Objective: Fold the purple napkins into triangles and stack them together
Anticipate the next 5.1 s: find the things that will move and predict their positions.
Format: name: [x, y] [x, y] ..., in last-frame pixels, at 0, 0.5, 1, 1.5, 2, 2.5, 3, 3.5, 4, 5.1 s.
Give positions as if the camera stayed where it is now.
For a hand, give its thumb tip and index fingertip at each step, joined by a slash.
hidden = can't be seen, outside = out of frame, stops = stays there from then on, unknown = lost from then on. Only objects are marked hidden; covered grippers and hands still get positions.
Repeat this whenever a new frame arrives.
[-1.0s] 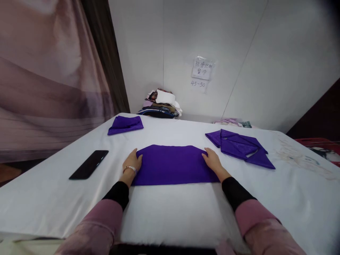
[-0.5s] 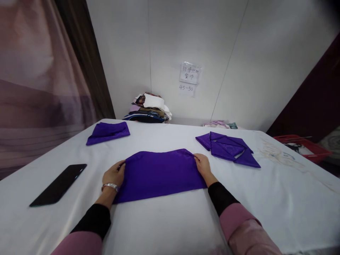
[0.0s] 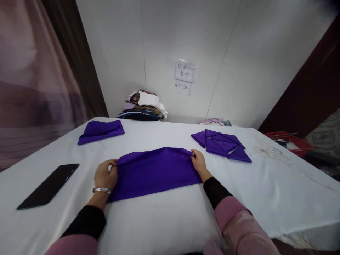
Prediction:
purple cloth napkin: [155, 173] [159, 174] [160, 173] [159, 173] [162, 150] [155, 145] [163, 186] [162, 176] [162, 168] [164, 168]
left hand: [115, 166]/[116, 165] [114, 169]/[116, 164] [121, 175]/[125, 172] [117, 182]/[118, 180] [120, 117]/[121, 122] [60, 142]/[69, 140] [97, 220]/[103, 217] [109, 172]/[111, 178] [127, 152]/[124, 158] [128, 150]/[124, 154]
right hand: [194, 157]/[191, 156] [198, 168]/[197, 168] [198, 179]/[193, 173] [201, 186]/[198, 185] [200, 130]/[198, 130] [225, 148]/[222, 142] [214, 196]/[211, 196] [207, 167]/[206, 166] [194, 153]/[196, 153] [195, 152]/[195, 149]

